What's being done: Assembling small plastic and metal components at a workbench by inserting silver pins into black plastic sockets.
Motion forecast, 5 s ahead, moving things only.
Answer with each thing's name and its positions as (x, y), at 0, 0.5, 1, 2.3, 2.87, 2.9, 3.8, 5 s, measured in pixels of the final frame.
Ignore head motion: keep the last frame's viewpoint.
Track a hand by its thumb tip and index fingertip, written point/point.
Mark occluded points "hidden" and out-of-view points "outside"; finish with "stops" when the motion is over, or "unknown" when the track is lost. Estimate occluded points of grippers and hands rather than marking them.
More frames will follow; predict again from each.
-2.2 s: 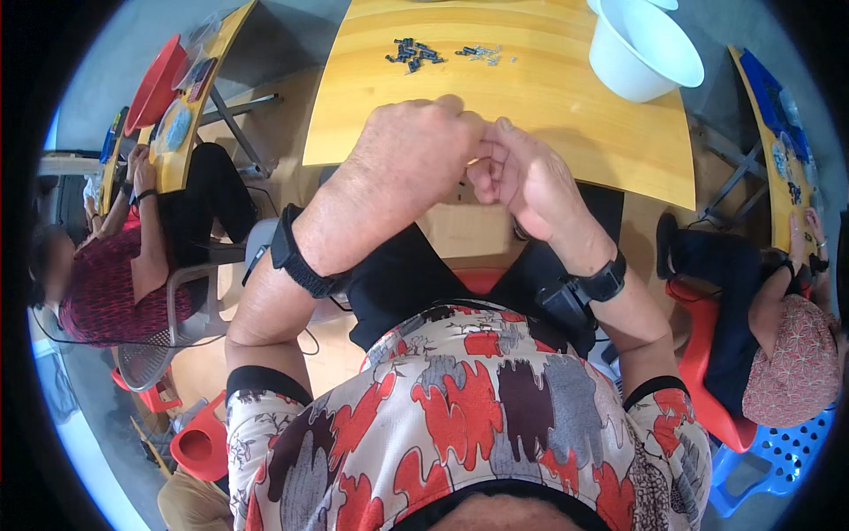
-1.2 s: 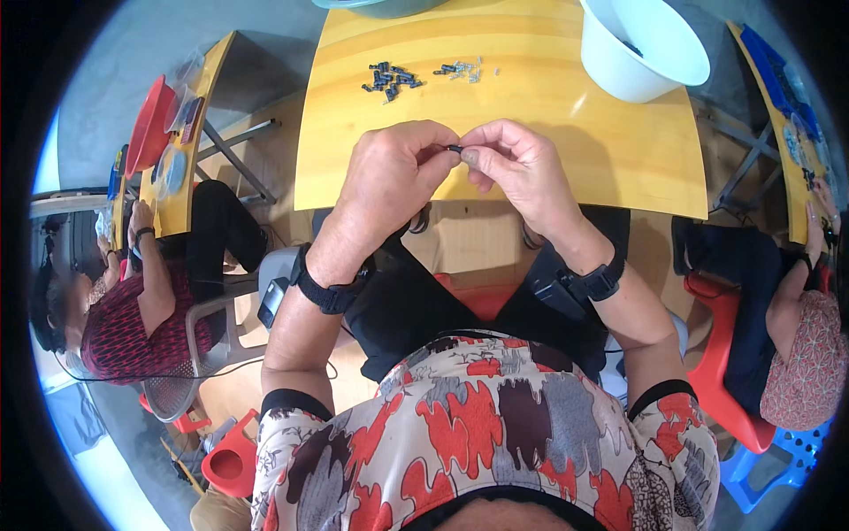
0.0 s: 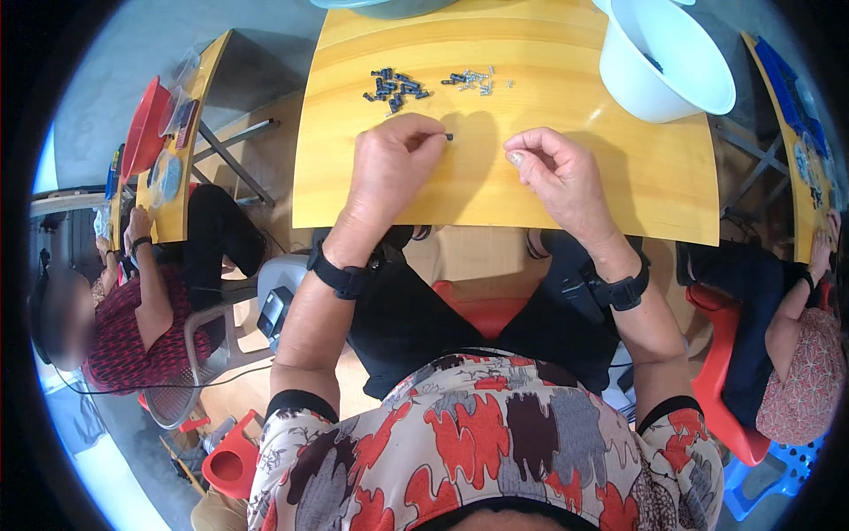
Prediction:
black plastic socket: (448, 137) (467, 153) (474, 135) (496, 132) (485, 118) (485, 120) (455, 192) (456, 243)
left hand: (435, 139)/(436, 134) (454, 154)/(457, 147) (447, 153)/(449, 146) (490, 148)/(491, 139) (479, 136)/(477, 122) (477, 135)/(476, 121) (450, 209)/(464, 209) (449, 257)/(461, 257)
right hand: (514, 159)/(511, 152) (467, 171)/(462, 151) (482, 142)/(476, 132) (499, 142)/(513, 132) (492, 131)/(502, 125) (494, 130)/(503, 124) (527, 175)/(528, 168) (496, 125)/(499, 100)

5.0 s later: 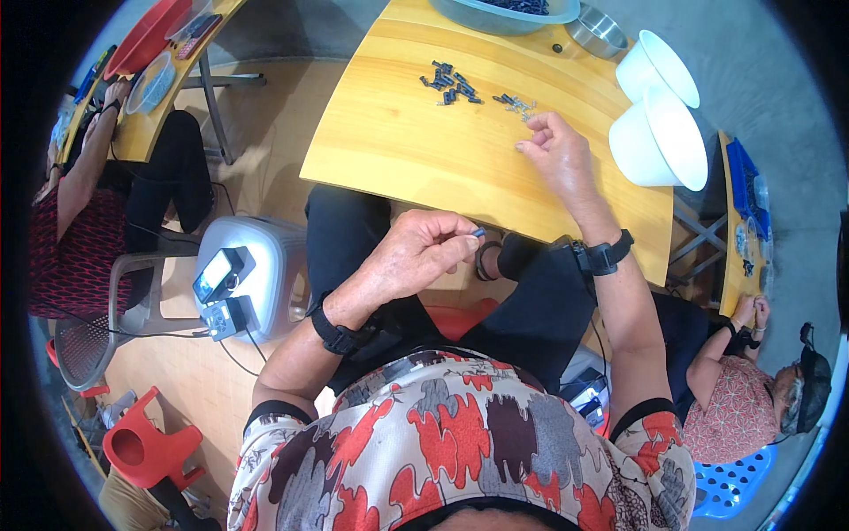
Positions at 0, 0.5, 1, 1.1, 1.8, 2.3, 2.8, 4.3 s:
black plastic socket: (478, 234) (477, 230) (482, 230) (485, 228) (489, 232) (492, 231) (496, 231) hidden
left hand: (471, 244)/(475, 248) (470, 241)/(475, 245) (476, 242)/(480, 244) (478, 241)/(482, 243) (484, 245)/(482, 249) (488, 233)/(494, 237) (492, 245)/(498, 230) unknown
right hand: (520, 148)/(530, 130) (537, 133)/(546, 117) (549, 131)/(554, 133) (555, 134)/(560, 137) (504, 243)/(502, 233) (498, 243)/(507, 235) (540, 241)/(526, 228) (556, 300)/(558, 286)

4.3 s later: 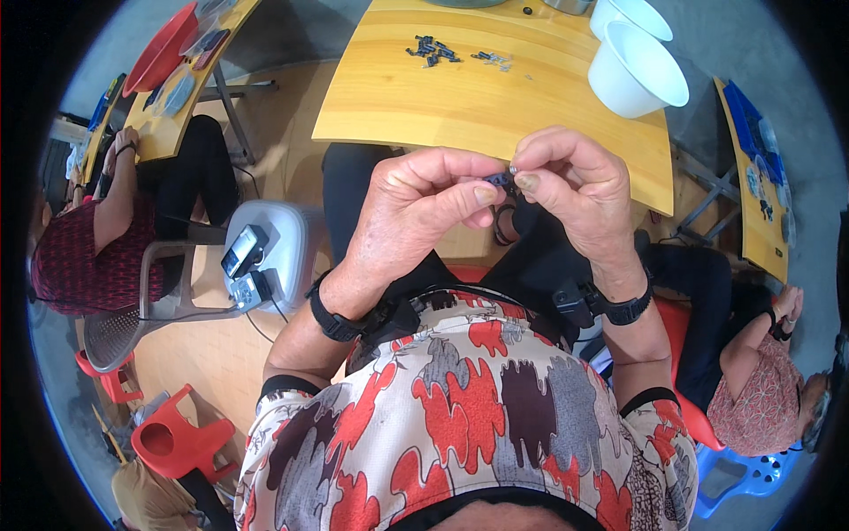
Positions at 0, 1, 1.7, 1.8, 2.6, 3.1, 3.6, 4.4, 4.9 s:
black plastic socket: hidden (481, 176) (436, 160) (429, 159) (416, 142) (453, 136) (503, 152) (506, 166) (501, 161)
black plastic socket: (483, 56) (483, 56) (483, 56) (483, 56) (495, 70) (507, 86) (554, 115) (525, 157) (520, 149)
small silver spring: (512, 169) (488, 171) (440, 155) (432, 156) (419, 137) (457, 133) (509, 149) hidden hidden
right hand: (521, 178)/(517, 162) (496, 173)/(495, 150) (510, 80)/(512, 75) (506, 72)/(507, 68) (485, 58)/(485, 58) (518, 87)/(498, 76) (576, 116)/(556, 107) (535, 164)/(527, 141) (530, 156)/(520, 135)

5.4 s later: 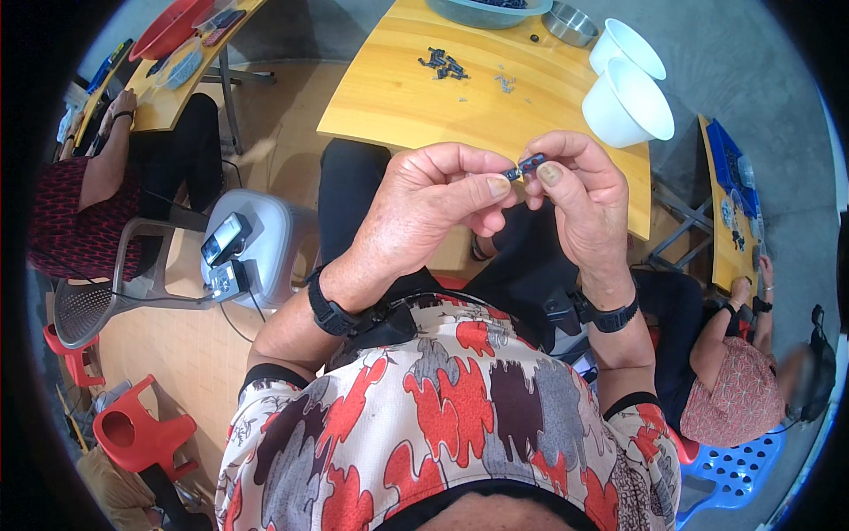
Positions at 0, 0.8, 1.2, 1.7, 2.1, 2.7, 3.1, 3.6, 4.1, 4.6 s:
black plastic socket: (509, 175) (464, 169) (445, 153) (432, 146) (453, 154) (491, 172) (497, 181) (495, 181) (497, 185) (491, 187)
black plastic socket: (531, 163) hidden hidden (477, 64) stops
small silver spring: hidden (468, 165) (450, 151) (436, 143) hidden hidden hidden hidden hidden hidden
thin black plastic pin: hidden hidden (465, 82) (457, 83) (471, 120) (507, 167) (513, 177) (508, 178) stops
left hand: (494, 181)/(505, 174) (450, 176)/(460, 168) (433, 160)/(442, 153) (422, 154)/(431, 147) unknown
right hand: (542, 168)/(530, 148) (508, 119)/(509, 117) (481, 89)/(486, 84) (470, 86)/(472, 81) (477, 123)/(482, 111) (525, 171)/(529, 161) (532, 181)/(538, 174) (526, 180)/(523, 171) (527, 185)/(523, 178) (515, 188)/(507, 182)

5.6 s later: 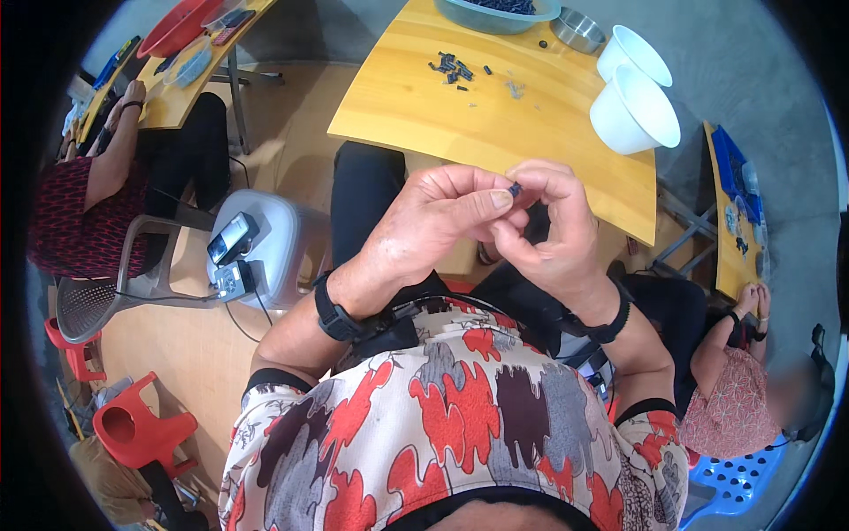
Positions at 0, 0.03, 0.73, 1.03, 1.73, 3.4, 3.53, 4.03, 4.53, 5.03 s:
black plastic socket: (513, 191) (514, 192) (509, 193) (511, 194) (520, 191) (656, 96) hidden hidden hidden hidden
thin black plastic pin: (462, 88) (462, 88) (462, 88) (462, 88) (462, 88) (462, 88) (462, 88) (462, 88) (466, 92) (476, 107)
left hand: (503, 197)/(514, 199) (503, 196)/(515, 200) (492, 183)/(510, 195) (494, 200)/(512, 211) (506, 206)/(520, 218) (465, 164)/(478, 174) (460, 158)/(474, 167) (446, 153)/(459, 159) unknown
right hand: (495, 221)/(517, 182) (493, 220)/(516, 183) (495, 205)/(520, 176) (499, 209)/(521, 186) (504, 209)/(522, 174) (644, 104)/(650, 88) (644, 98)/(649, 79) (486, 94)/(487, 89) (473, 103)/(476, 100) (485, 124)/(491, 124)

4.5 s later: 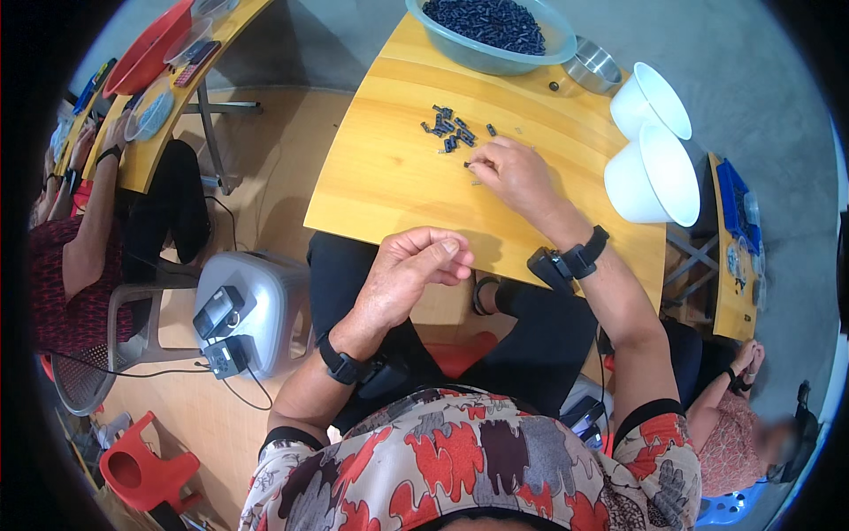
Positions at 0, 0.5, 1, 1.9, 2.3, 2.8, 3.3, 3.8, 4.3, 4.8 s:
black plastic socket: (491, 129) (491, 129) (493, 128) (467, 220) (454, 243) (457, 246) (503, 286) (542, 324) (541, 335) (532, 339)
thin black plastic pin: (468, 165) (483, 195) (517, 179) stops
small silver spring: (475, 183) (475, 183) (475, 183) (475, 183) (475, 183) (505, 211) (547, 254) (583, 292) (552, 312) (538, 330)
right hand: (475, 169)/(478, 164) (489, 200)/(496, 199) (497, 140)/(501, 131) (476, 233)/(478, 228) (486, 200)/(488, 194) (484, 186)/(482, 182) (562, 260)/(544, 245) (595, 301)/(585, 285) (561, 318)/(561, 304) (553, 331)/(553, 327)

